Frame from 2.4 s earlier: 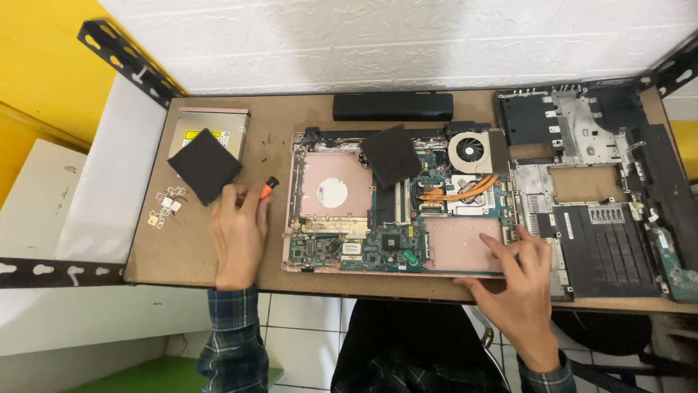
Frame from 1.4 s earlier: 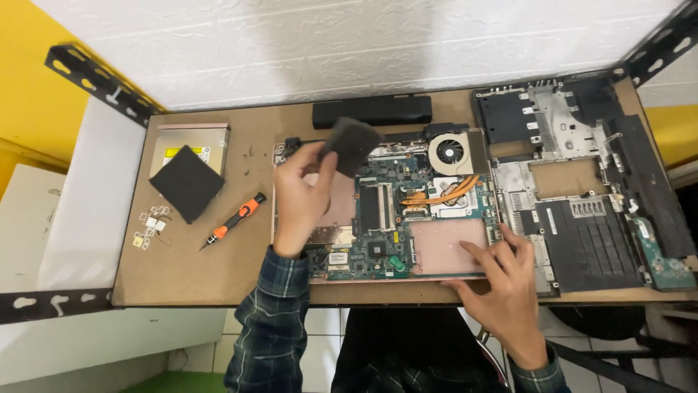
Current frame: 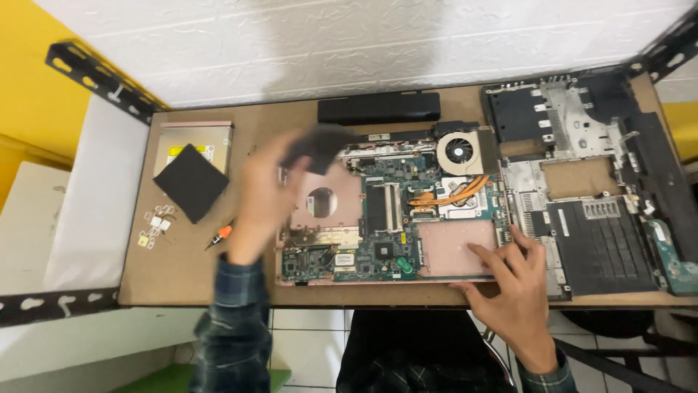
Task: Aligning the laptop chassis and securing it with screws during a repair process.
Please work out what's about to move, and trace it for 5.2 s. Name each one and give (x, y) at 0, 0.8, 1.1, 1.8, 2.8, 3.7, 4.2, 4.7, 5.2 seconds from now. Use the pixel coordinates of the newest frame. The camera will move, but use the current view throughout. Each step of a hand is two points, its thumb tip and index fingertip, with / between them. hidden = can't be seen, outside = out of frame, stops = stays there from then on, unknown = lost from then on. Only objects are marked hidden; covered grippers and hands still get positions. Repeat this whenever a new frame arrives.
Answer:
small dark grey foam pad: (317, 148) (181, 205) (178, 213) stops
left hand: (305, 160)/(303, 132) (167, 168)/(160, 151) (251, 168)/(248, 165) (237, 170)/(243, 167) (400, 300)/(403, 294) (397, 292)/(397, 289) (400, 294)/(400, 291) stops
right hand: (450, 281)/(469, 244) (452, 278)/(469, 246) (449, 280)/(468, 246) (451, 278)/(469, 244) (409, 318)/(393, 306) (405, 293)/(401, 294) (407, 295)/(401, 297) (408, 299)/(407, 303) (407, 298)/(407, 300)

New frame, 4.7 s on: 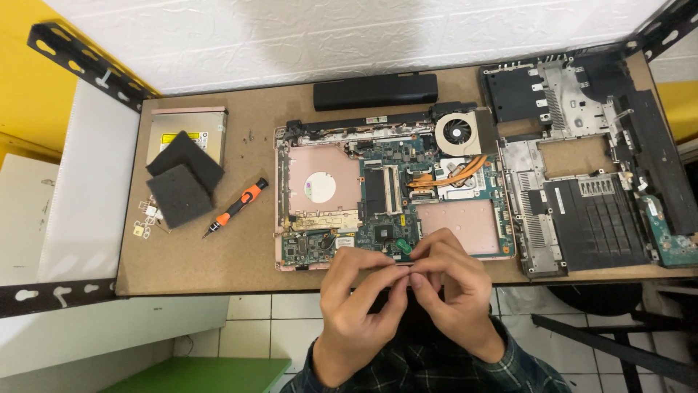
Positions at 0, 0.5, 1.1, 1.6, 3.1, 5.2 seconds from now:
orange and black screwdriver: (237, 206) (237, 206) (237, 206) (237, 206) (237, 206) (235, 192)
left hand: (407, 270)/(403, 267) (406, 272)/(402, 269) (409, 275)/(405, 272) (408, 273)/(405, 273) (355, 178)/(353, 177) (233, 206)/(235, 206)
right hand: (410, 274)/(409, 279) (410, 274)/(409, 276) (413, 277)/(411, 279) (413, 275)/(412, 278) (416, 240)/(416, 233) unknown

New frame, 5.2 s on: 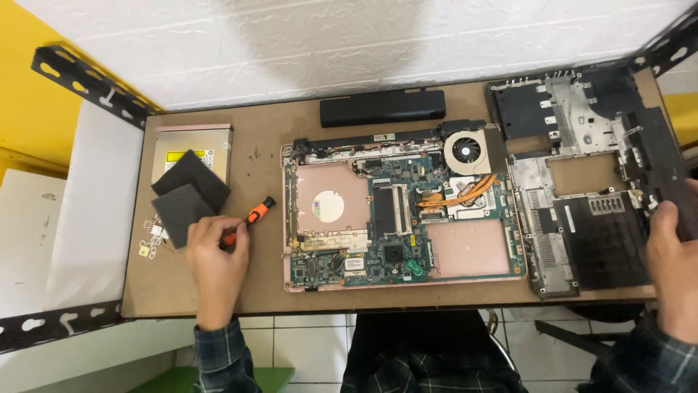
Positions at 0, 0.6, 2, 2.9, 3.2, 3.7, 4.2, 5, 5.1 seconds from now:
black foam pad: (195, 178) (195, 178) (195, 178) (195, 178) (195, 178) (191, 177) (184, 175) (145, 170) (142, 170)
silver optical drive: (193, 148) (193, 148) (193, 148) (193, 148) (193, 148) (193, 148) (189, 149) (164, 136) (163, 134)
left hand: (240, 227)/(242, 226) (239, 227)/(242, 227) (249, 175)/(252, 171) (263, 158)/(265, 156) (230, 157)/(235, 154) (226, 187)/(193, 175) (223, 190)/(197, 164) (159, 177)/(151, 154) (157, 176)/(149, 153)

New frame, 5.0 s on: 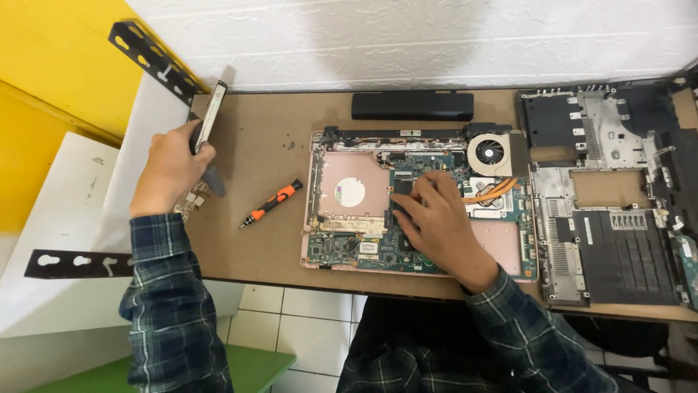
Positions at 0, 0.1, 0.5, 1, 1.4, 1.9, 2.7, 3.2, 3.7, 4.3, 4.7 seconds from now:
black foam pad: (196, 138) (194, 137) (222, 141) (239, 148) stops
silver optical drive: (213, 111) (212, 110) (228, 122) stops
black laptop battery: (412, 106) (412, 106) (412, 106) (412, 106) (423, 105) (393, 101) (371, 98) (363, 106) stops
black laptop bottom cover: (611, 195) (611, 195) (611, 195) (611, 195) (611, 195) (616, 203) (611, 202) (633, 168) (664, 122) (436, 125) (450, 117)
left hand: (206, 147)/(201, 126) (204, 146)/(199, 125) (247, 164)/(232, 139) (304, 138)/(286, 117) (403, 122)/(411, 84) (373, 115)/(384, 87) (354, 115)/(358, 87) (333, 145)/(333, 123) (423, 273)/(415, 187) (394, 247)/(396, 215) (333, 269)/(342, 238)
right hand: (396, 209)/(395, 203) (395, 210)/(393, 203) (396, 208)/(395, 203) (517, 236)/(510, 220) (595, 267)/(608, 246) (697, 253)/outside (684, 220)/outside unknown

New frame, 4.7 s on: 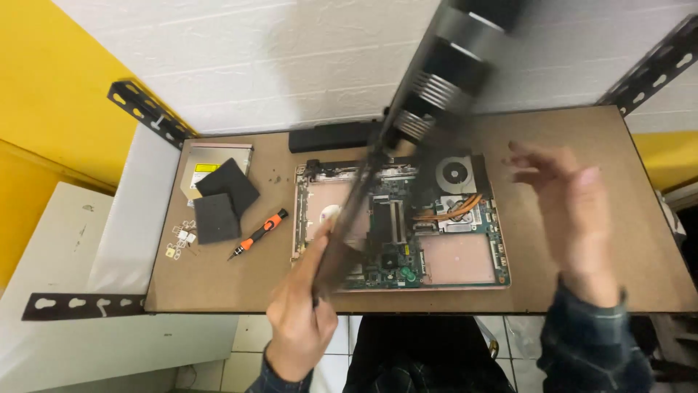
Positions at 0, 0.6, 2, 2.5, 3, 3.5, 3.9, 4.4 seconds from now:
black laptop bottom cover: (409, 142) (432, 209) (398, 162) (394, 209) (399, 211) (402, 223) stops
left hand: (320, 280)/(325, 250) (306, 273)/(329, 238) (280, 212)/(268, 179) (297, 245)/(278, 219) (306, 248)/(288, 218) (322, 253)/(298, 226) stops
right hand: (596, 167)/(567, 133) (568, 211)/(545, 169) (509, 162)/(501, 133) (473, 199)/(482, 167) (476, 200)/(483, 170) (462, 209)/(489, 179) (456, 214)/(493, 184) (469, 224)/(493, 191)

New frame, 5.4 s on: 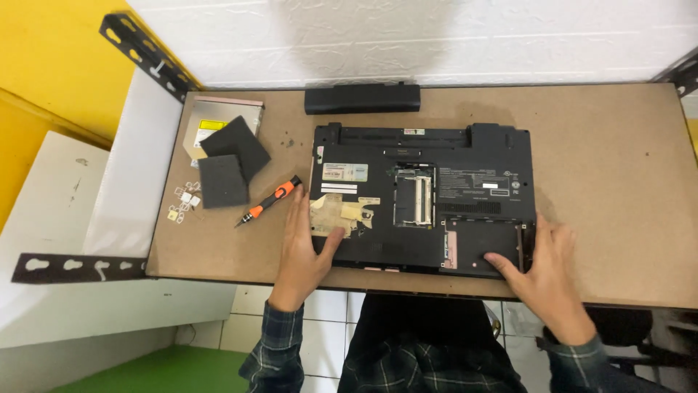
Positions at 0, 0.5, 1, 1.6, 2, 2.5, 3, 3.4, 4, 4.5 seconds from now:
black laptop bottom cover: (422, 199) (422, 197) (423, 196) (424, 194) (424, 193) (425, 193) (423, 196) (416, 195) (406, 194) (406, 194)
pink laptop chassis with motherboard: (418, 200) (419, 198) (419, 196) (420, 195) (421, 195) (420, 197) (420, 197) (414, 196) (403, 197) (402, 196)
left hand: (338, 227)/(306, 191) (363, 268)/(306, 188) (363, 268)/(306, 191) (358, 254)/(309, 191) (320, 227)/(305, 191) (342, 267)/(318, 201) (321, 154)/(298, 131) (326, 130)/(306, 124) (303, 124)/(308, 117) (306, 128)/(305, 146)
right hand: (488, 259)/(525, 205) (484, 282)/(540, 199) (488, 281)/(542, 201) (484, 277)/(540, 201) (483, 271)/(540, 202) (487, 271)/(548, 209) (535, 185)/(558, 151) (485, 121)/(498, 101) (491, 112)/(490, 105) (491, 115)/(483, 113)

